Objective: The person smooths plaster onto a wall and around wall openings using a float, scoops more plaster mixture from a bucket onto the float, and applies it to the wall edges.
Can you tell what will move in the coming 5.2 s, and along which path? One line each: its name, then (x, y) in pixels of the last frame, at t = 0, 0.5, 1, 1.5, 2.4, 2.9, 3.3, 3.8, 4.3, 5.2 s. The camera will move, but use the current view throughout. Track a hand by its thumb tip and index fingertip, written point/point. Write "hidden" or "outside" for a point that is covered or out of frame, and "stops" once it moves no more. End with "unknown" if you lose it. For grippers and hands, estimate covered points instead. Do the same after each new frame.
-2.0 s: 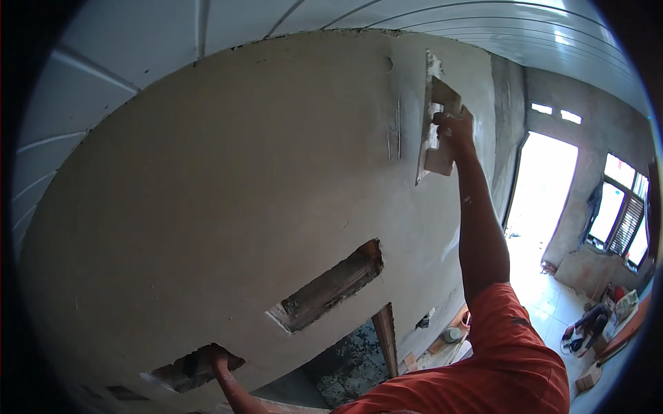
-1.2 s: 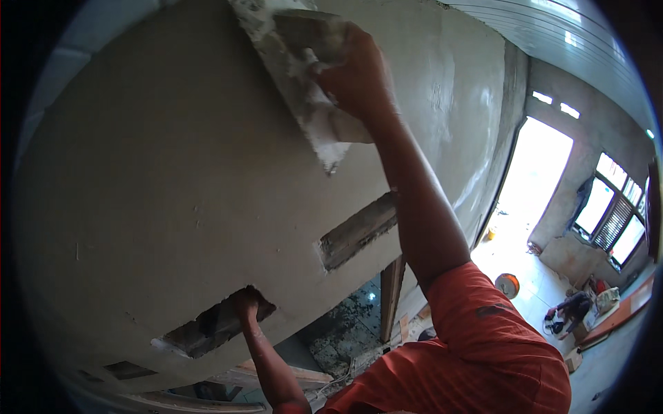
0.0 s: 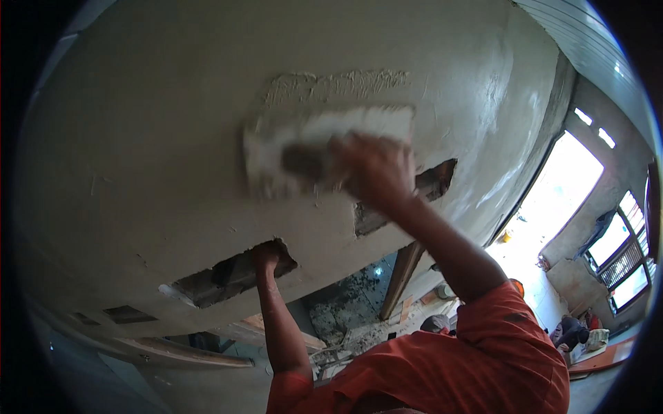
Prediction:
rectangular plastering float: (326, 152) (441, 160) (258, 183) (475, 110) (346, 192) (356, 256) (352, 136) (327, 234) (383, 225) (295, 211)
left hand: (275, 246)/(272, 248) (274, 245)/(271, 249) (271, 237)/(272, 237) (256, 261)/(253, 263) (270, 244)/(268, 246) (273, 233)/(275, 233) (276, 238)/(275, 242) (274, 233)/(273, 232) (281, 232)/(280, 240) (277, 234)/(277, 235)
right hand: (344, 170)/(338, 150) (459, 199)/(456, 161) (259, 239)/(272, 203) (475, 129)/(474, 109) (354, 231)/(361, 217) (357, 275)/(357, 259) (354, 179)/(357, 157) (322, 267)/(327, 249) (380, 256)/(382, 243) (300, 255)/(301, 239)

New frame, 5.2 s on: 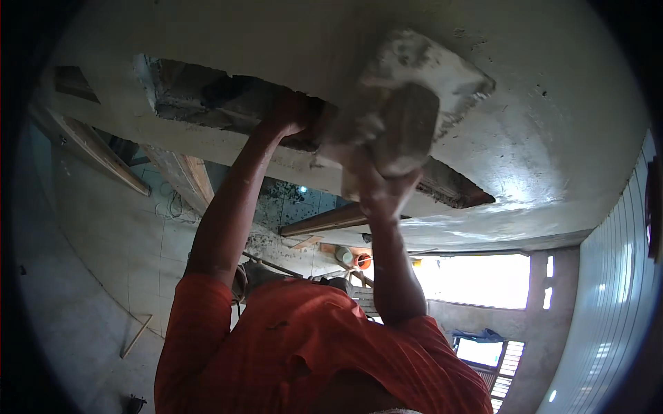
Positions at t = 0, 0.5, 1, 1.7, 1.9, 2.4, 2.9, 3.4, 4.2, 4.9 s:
rectangular plastering float: (402, 114) (485, 190) (455, 94) (469, 212) (433, 180) (490, 206) (491, 154) (495, 217) (388, 187) (514, 205)
left hand: (318, 102)/(312, 101) (321, 102)/(313, 106) (320, 109)/(310, 106) (286, 105)/(281, 105) (287, 103)/(281, 102) (283, 105)/(274, 105) (274, 112)/(267, 113) (260, 107)/(255, 104) (273, 110)/(267, 104) (255, 92)/(253, 80)
right hand: (361, 155)/(373, 140) (454, 203)/(455, 200) (425, 135)/(453, 120) (451, 233)/(448, 216) (404, 192)/(411, 182) (461, 216)/(465, 211) (462, 177)/(472, 176) (474, 230)/(478, 222) (377, 215)/(390, 200) (509, 215)/(509, 204)

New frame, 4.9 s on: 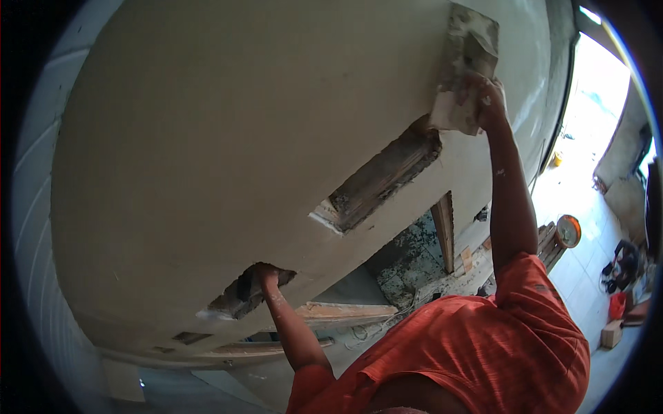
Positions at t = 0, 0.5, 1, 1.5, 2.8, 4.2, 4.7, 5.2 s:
rectangular plastering float: (464, 70) (469, 136) (476, 165) (529, 207) (481, 211) (337, 278) (216, 355) (170, 340)
left hand: (275, 258)/(269, 253) (274, 254)/(264, 248) (275, 258)/(268, 251) (255, 260)/(249, 257) (390, 279)/(379, 266) (362, 304)/(346, 302) (212, 357)/(212, 371) (167, 346)/(164, 341)
right hand: (475, 82)/(462, 76) (467, 157)/(463, 149) (471, 189)/(473, 168) (532, 209)/(532, 203) (481, 232)/(486, 210) (360, 302)/(355, 283) (377, 322)/(361, 320) (404, 291)/(390, 287)

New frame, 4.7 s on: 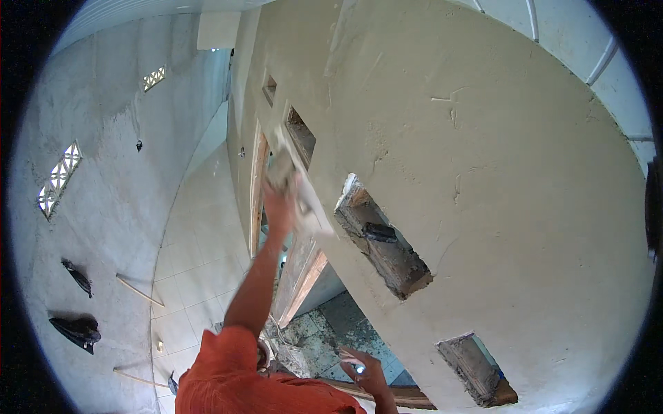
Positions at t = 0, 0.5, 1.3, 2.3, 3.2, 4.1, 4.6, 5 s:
rectangular plastering float: (298, 184) (305, 117) (503, 217) (423, 75) (498, 176) (436, 133) (493, 359) (466, 227)
left hand: (298, 181)/(274, 173) (299, 112)/(302, 107) (480, 235)/(475, 201) (417, 62)/(404, 44) (476, 189)/(486, 168) (432, 120)/(422, 95) (477, 360)/(505, 344) (445, 223)/(462, 218)
right hand: (340, 368)/(342, 352) (355, 379)/(360, 366) (376, 387)/(378, 380) (364, 392)/(367, 382) (363, 392)/(366, 385) (366, 396)/(367, 391) (380, 397)/(382, 390) (368, 401)/(371, 395)

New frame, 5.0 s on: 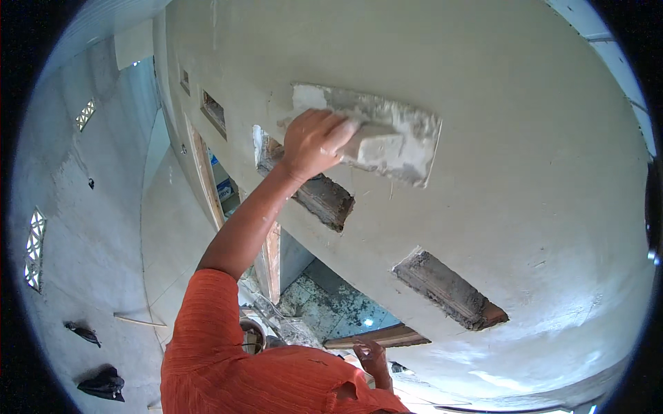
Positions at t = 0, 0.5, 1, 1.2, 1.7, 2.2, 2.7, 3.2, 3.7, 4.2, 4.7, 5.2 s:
rectangular plastering float: (363, 135) (279, 158) (452, 208) (441, 308) (404, 213) (358, 250) (497, 227) (419, 238) (446, 292) (504, 217) (436, 321) (319, 226)
left hand: (341, 138)/(351, 126) (277, 158)/(251, 149) (433, 223)/(433, 193) (430, 311)/(445, 290) (384, 243)/(380, 221) (362, 256)/(340, 243) (484, 265)/(478, 219) (402, 271)/(392, 238) (426, 314)/(431, 285) (484, 254)/(477, 211) (406, 335)/(422, 300) (310, 237)/(297, 212)
right hand: (355, 348)/(357, 341) (358, 341)/(361, 332) (363, 353)/(365, 344) (369, 351)/(373, 343) (365, 359)/(367, 350) (366, 356)/(369, 345) (368, 368)/(370, 360) (367, 365)/(370, 358) (369, 364)/(371, 357) (370, 364)/(373, 356) (362, 367)/(362, 360) (356, 355)/(361, 347)

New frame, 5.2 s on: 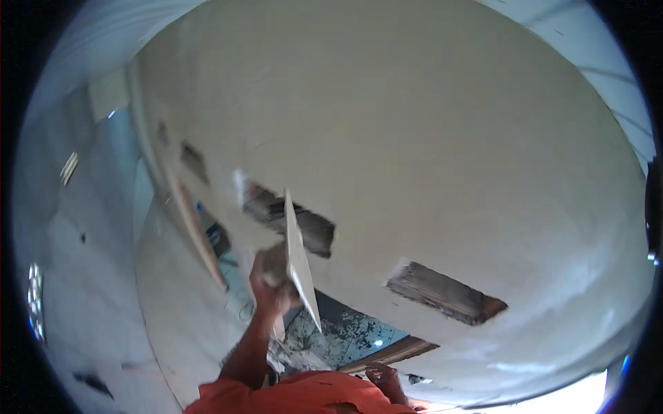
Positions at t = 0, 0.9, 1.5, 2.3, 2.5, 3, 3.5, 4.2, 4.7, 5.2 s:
rectangular plastering float: (295, 261) (357, 231) (326, 122) (245, 173) (310, 157) (236, 171) (400, 173) (278, 131) (278, 212) (404, 185)
left hand: (289, 273)/(273, 252) (346, 245)/(335, 221) (324, 124)/(290, 105) (237, 169)/(228, 165) (312, 149)/(287, 133) (228, 163)/(219, 157) (382, 188)/(371, 144) (261, 149)/(249, 124) (277, 215)/(260, 200) (397, 210)/(383, 180)
right hand: (365, 374)/(367, 366) (358, 375)/(357, 368) (359, 373)/(359, 365) (356, 374)/(356, 366) (354, 374)/(353, 366) (364, 375)/(364, 369) (360, 372)/(361, 366) (361, 377)/(362, 370) (362, 371)/(364, 362) (364, 381)/(365, 374)

